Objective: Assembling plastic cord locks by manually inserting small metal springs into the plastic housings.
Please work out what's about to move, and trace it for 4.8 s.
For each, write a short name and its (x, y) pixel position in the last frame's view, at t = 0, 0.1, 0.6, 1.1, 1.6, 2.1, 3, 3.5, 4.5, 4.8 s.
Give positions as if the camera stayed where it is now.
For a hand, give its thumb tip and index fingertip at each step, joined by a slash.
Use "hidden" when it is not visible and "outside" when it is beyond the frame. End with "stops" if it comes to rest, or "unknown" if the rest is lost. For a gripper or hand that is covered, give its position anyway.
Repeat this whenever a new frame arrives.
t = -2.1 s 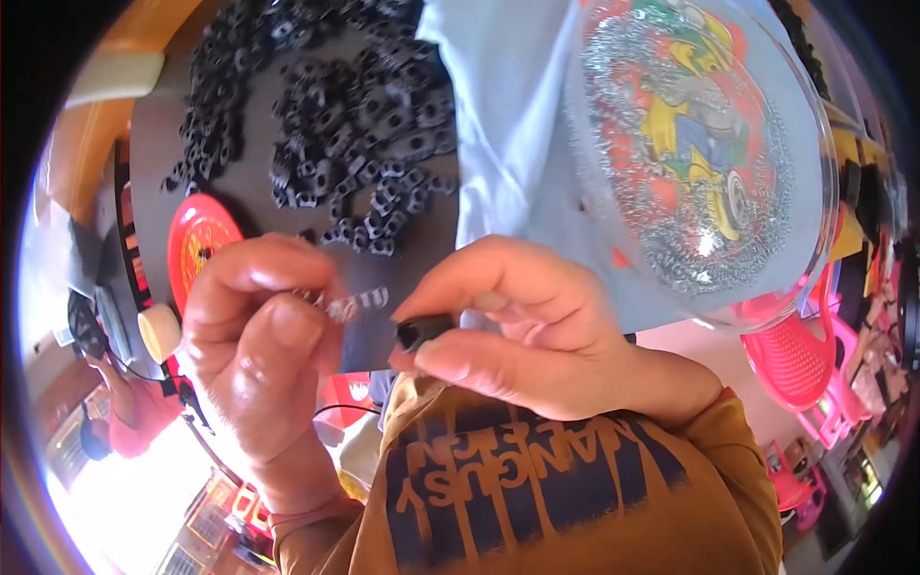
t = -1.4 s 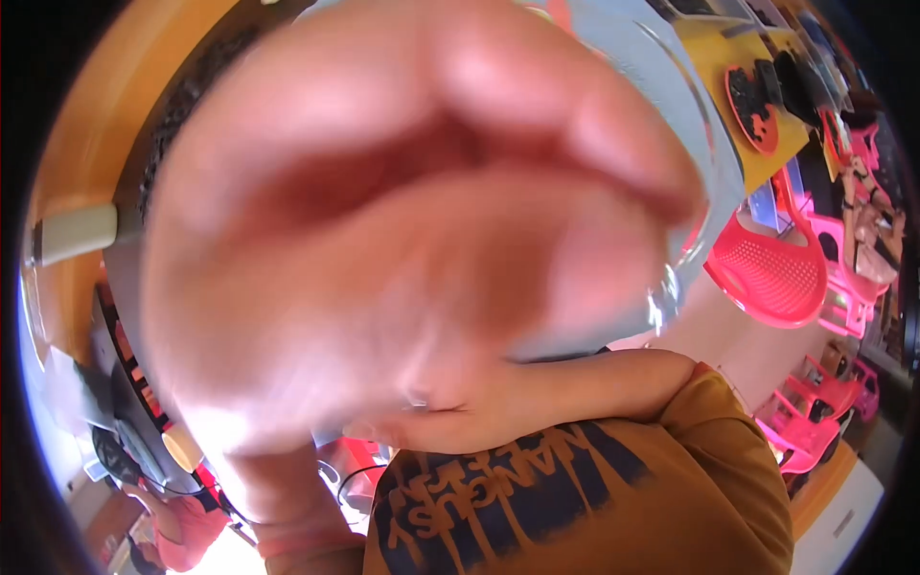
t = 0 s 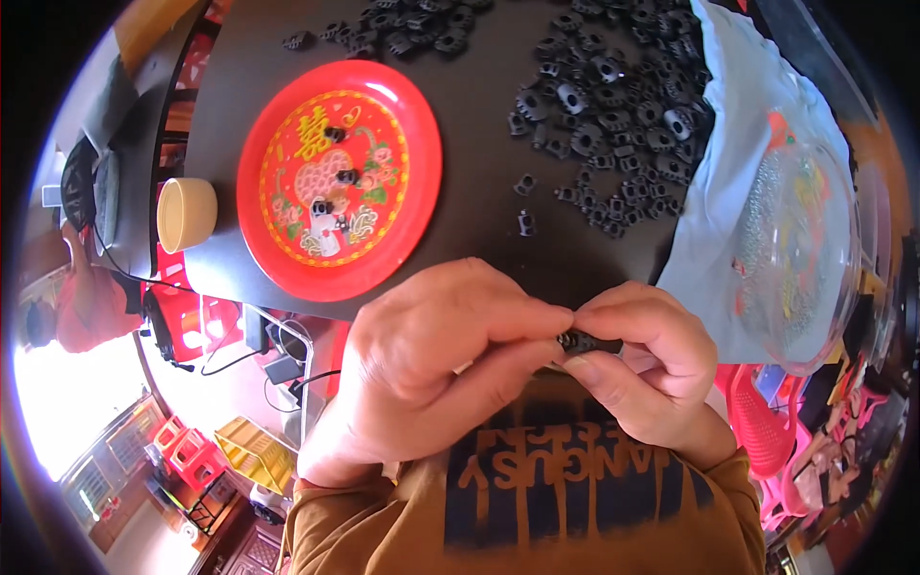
black cord lock housing: (589, 342) (580, 345) (566, 326) (550, 331) (528, 332) (520, 332) (522, 318) (523, 310) (325, 128) (252, 55)
small metal spring: (568, 341) (566, 338) (557, 326) (537, 330) (522, 331) (513, 329) hidden hidden hidden hidden
small black cord lock plunger: (322, 207) (322, 207) (322, 207) (319, 204) (523, 311) (521, 318) hidden hidden hidden hidden
left hand: (533, 349)/(556, 318) (521, 350)/(544, 318) (348, 262)/(340, 207) (321, 221)/(319, 199) (483, 342)/(489, 297) (474, 339)/(490, 300) (464, 324)/(515, 308) (484, 336)/(515, 275) (334, 157)/(312, 106) (261, 59)/(241, 59)
right hand: (564, 365)/(574, 321) (555, 366)/(562, 322) (553, 348)/(544, 303) (531, 356)/(530, 307) (531, 358)/(526, 305) (524, 358)/(520, 312) (512, 353)/(523, 332) (528, 335)/(529, 300) (534, 354)/(514, 303) (533, 355)/(513, 316)

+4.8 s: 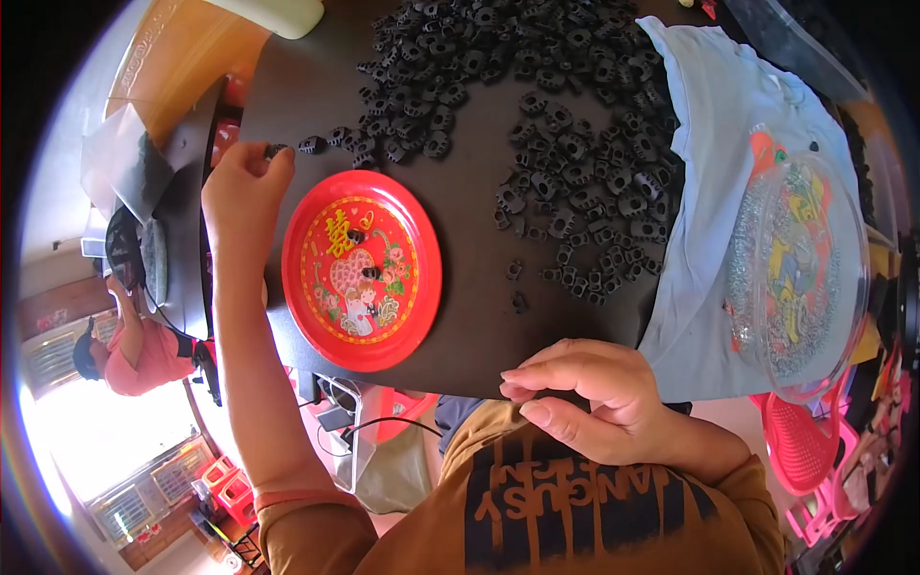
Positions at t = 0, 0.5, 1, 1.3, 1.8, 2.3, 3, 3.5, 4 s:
black cord lock housing: (312, 145) (312, 145) (324, 138) (331, 134) (496, 363) (560, 412) (561, 394) (494, 426) hidden
left hand: (283, 157)/(265, 153) (295, 144)/(273, 138) (303, 135)/(306, 115) (330, 139)/(333, 118) (489, 387)/(482, 330) (495, 401)/(502, 375) (493, 353)/(507, 327) (488, 251)/(517, 243) (797, 246)/(809, 245)
right hand: (532, 410)/(511, 380) (530, 411)/(513, 389) (529, 415)/(507, 390) (527, 416)/(505, 392) (541, 405)/(529, 355) (566, 428)/(562, 388) (566, 417)/(567, 379) (514, 447)/(518, 416) (493, 457)/(487, 419)

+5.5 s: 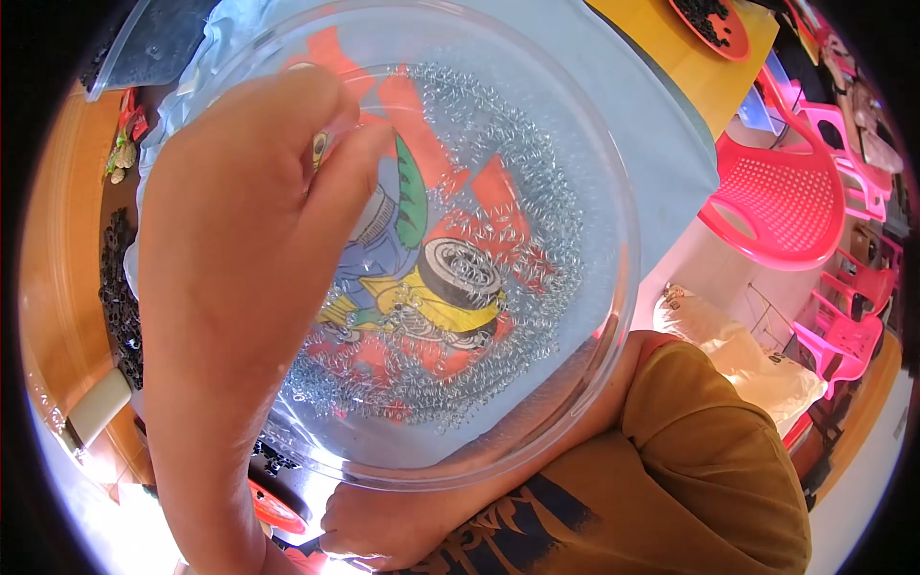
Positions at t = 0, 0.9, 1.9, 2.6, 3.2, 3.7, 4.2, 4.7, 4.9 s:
black cord lock housing: hidden hidden (299, 552) (220, 477) (273, 436) (309, 518) (315, 555) (318, 565) outside
small metal spring: hidden hidden outside (292, 486) (242, 497) (272, 527) (311, 556) (316, 565) hidden
small black cord lock plunger: hidden hidden outside (249, 556) (242, 561) (239, 564) (267, 568) (281, 570) outside
left hand: (337, 139)/(329, 143) (233, 246)/(241, 250) outside (310, 467)/(250, 493) (193, 524)/(221, 475) (276, 539)/(247, 521) (315, 545)/(286, 560) (301, 561)/(271, 551) outside/(255, 565)
right hand: (361, 561)/(347, 544) (367, 549)/(346, 534) outside/(294, 513) (292, 543)/(201, 442) (337, 476)/(258, 404) (348, 532)/(285, 508) (334, 566)/(298, 547) outside/(307, 562) outside

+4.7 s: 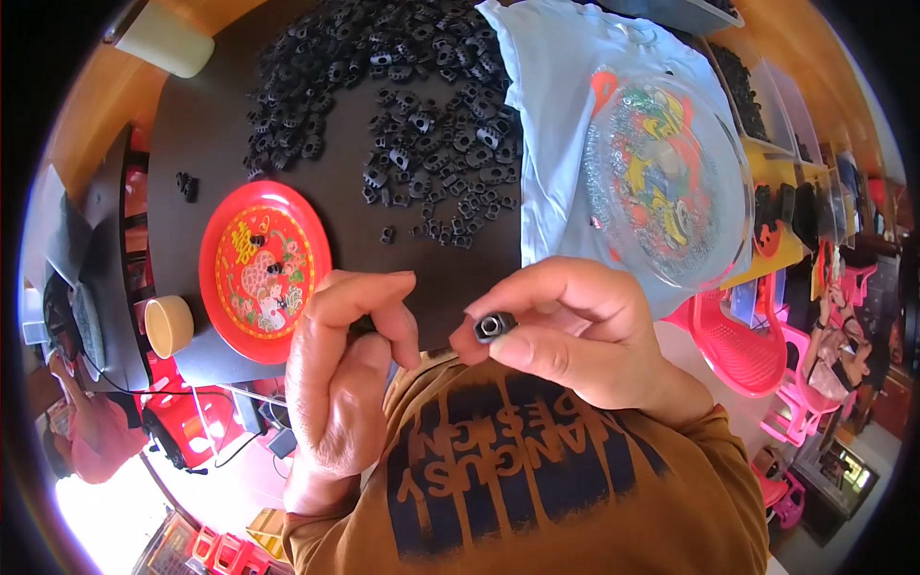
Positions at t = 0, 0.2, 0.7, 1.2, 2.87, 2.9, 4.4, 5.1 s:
black cord lock housing: (494, 326) (514, 390) (440, 294) (455, 281) (552, 215) (551, 214) (470, 272) (489, 296)
small black cord lock plunger: (361, 326) (350, 363) (362, 319) hidden hidden hidden (122, 496) (130, 401)
left hand: (374, 344)/(394, 283) (356, 361)/(356, 280) (352, 344)/(351, 236) (698, 457)/(695, 439) (647, 420)/(650, 392) (602, 440)/(601, 410) (126, 499)/(111, 491) (132, 412)/(117, 392)
right hand: (506, 361)/(473, 318) (516, 375)/(478, 332) (453, 313)/(439, 289) (464, 297)/(451, 278) (551, 228)/(547, 215) (549, 228)/(545, 216) (475, 288)/(463, 271) (494, 315)/(478, 296)

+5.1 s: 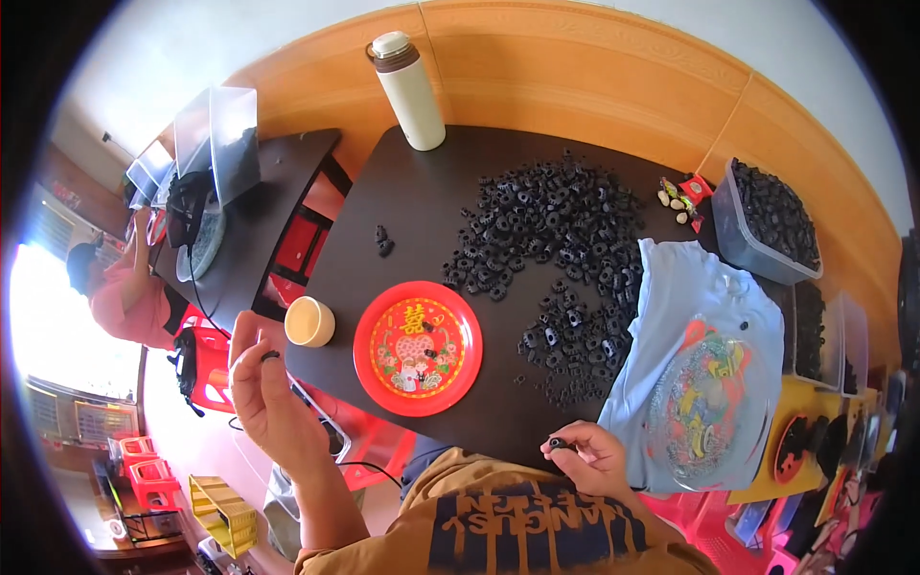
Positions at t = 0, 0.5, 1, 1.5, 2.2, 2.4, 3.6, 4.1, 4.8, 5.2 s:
black cord lock housing: (558, 444) (559, 443) (552, 437) (546, 444) (535, 449) (529, 450) hidden hidden (383, 212) (391, 235)
small black cord lock plunger: (270, 355) (270, 360) (389, 441) (532, 442) (526, 444) hidden hidden hidden hidden hidden
left hand: (265, 362)/(265, 341) (272, 368)/(264, 348) (319, 453)/(320, 425) (516, 449)/(536, 424) (507, 449)/(535, 424) (506, 445)/(538, 421) (520, 446)/(531, 415) (517, 447)/(530, 418) (385, 225)/(380, 212) (392, 226)/(383, 213)
right hand: (554, 457)/(552, 441) (549, 455)/(548, 441) (552, 455)/(551, 429) (548, 456)/(548, 431) (534, 463)/(539, 436) (535, 464)/(539, 438) (534, 438)/(530, 431) (531, 448)/(520, 438) (572, 440)/(563, 427) (574, 443)/(565, 430)

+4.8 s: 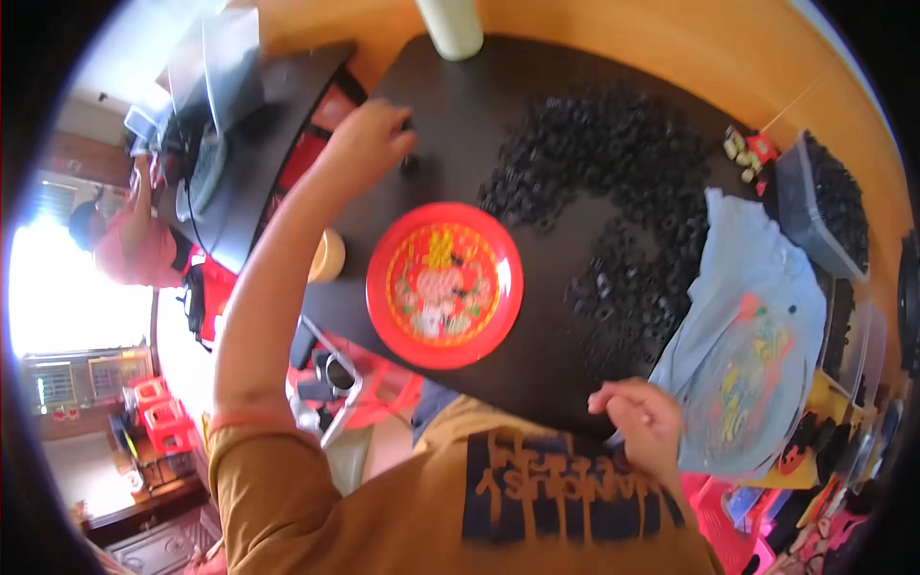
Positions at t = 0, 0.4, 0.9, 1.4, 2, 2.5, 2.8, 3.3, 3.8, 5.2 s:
black cord lock housing: (407, 125) (415, 151) stops
black cord lock housing: hidden hidden (480, 207) (478, 201) (484, 227) stops
left hand: (409, 140)/(403, 126) (417, 140)/(407, 126) (459, 219)/(457, 203) (481, 211)/(474, 189) (424, 332)/(432, 313) (453, 353)/(457, 320) (471, 340)/(471, 295) (464, 295)/(440, 228) (484, 219)/(472, 139) (492, 365)/(493, 319)
right hand: (610, 407)/(602, 392) (611, 410)/(603, 395) (608, 411)/(600, 395) (608, 407)/(598, 394) (607, 409)/(597, 395) (582, 404)/(576, 392) (585, 424)/(576, 410) (598, 449)/(590, 435) (608, 448)/(601, 436) (624, 439)/(618, 426)

